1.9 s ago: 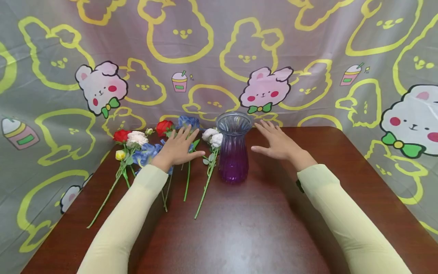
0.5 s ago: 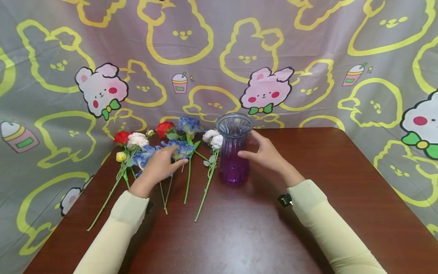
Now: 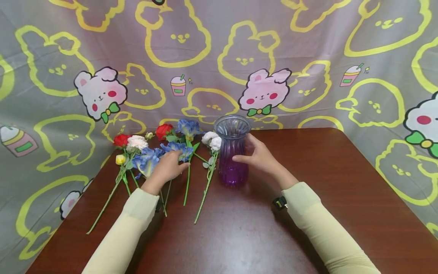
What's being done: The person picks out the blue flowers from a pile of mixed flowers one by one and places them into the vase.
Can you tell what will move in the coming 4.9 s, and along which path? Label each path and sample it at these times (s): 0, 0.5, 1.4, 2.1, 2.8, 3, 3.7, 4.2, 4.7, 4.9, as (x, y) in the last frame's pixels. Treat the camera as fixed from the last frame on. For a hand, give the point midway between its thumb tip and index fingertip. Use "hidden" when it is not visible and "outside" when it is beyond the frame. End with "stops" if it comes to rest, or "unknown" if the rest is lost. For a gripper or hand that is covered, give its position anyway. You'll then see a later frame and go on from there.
blue iris flower: (188, 130) (188, 130) (188, 130) (187, 130) (187, 121) (189, 116) (199, 96) (208, 89) (224, 90) (233, 92)
left hand: (185, 158) (183, 162) (180, 168) (180, 167) (182, 164) (186, 159) (199, 150) (207, 147) (219, 151) (226, 153)

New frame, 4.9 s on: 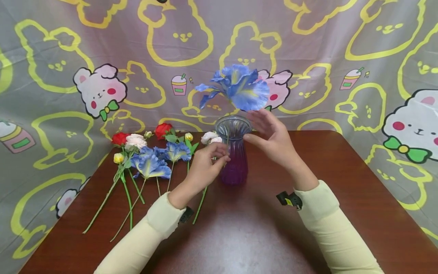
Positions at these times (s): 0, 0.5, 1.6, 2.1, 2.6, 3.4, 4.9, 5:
blue iris flower: (235, 92) (247, 96) (252, 100) (257, 99) (262, 97) (262, 91) (245, 91) (241, 94)
left hand: (227, 153) (236, 157) (239, 159) (225, 148) (225, 147) (229, 150) stops
right hand: (248, 123) (242, 120) (244, 122) (249, 121) (254, 118) (256, 103) (238, 108) (236, 111)

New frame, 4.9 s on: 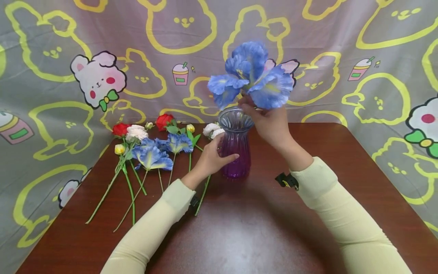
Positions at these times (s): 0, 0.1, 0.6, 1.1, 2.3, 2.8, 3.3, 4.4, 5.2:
blue iris flower: (250, 82) (245, 85) (227, 97) (217, 104) (217, 116) (221, 116) (227, 119) (231, 122) (231, 122)
right hand: (243, 100) (240, 103) (230, 113) (226, 121) (223, 125) (225, 122) (237, 121) (251, 122) (240, 131)

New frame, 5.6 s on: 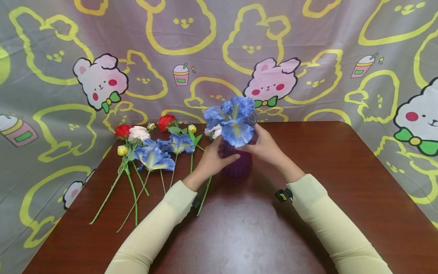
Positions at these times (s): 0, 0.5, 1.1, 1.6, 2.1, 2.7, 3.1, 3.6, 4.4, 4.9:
blue iris flower: (153, 160) (153, 160) (153, 160) (153, 160) (153, 160) (153, 160) (153, 160) (158, 160) (158, 157) (157, 150)
left hand: (233, 143) (234, 144) (225, 145) (196, 156) (171, 168) (142, 189) (140, 196) (142, 198) (139, 195) (143, 185)

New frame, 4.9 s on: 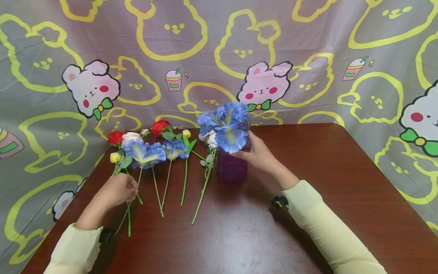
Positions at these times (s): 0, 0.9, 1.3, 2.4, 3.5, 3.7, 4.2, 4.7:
blue iris flower: (144, 157) (160, 134) (172, 128) (211, 124) (243, 134) (247, 133) (267, 123) (274, 115)
left hand: (134, 193) (159, 169) (175, 161) (216, 159) (238, 171) (238, 170) (223, 161) (221, 154)
right hand: (232, 140) (233, 141) (235, 144) (229, 167) (235, 154) (238, 151) (252, 142) (262, 134)

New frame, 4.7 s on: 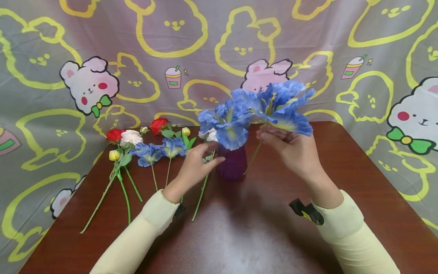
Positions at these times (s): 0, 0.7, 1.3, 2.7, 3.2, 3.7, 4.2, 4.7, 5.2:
blue iris flower: (276, 113) (286, 99) (310, 85) (291, 80) (272, 82) (253, 87) (244, 89) stops
right hand: (263, 132) (275, 116) (289, 96) (267, 94) (253, 99) (247, 106) (243, 108) stops

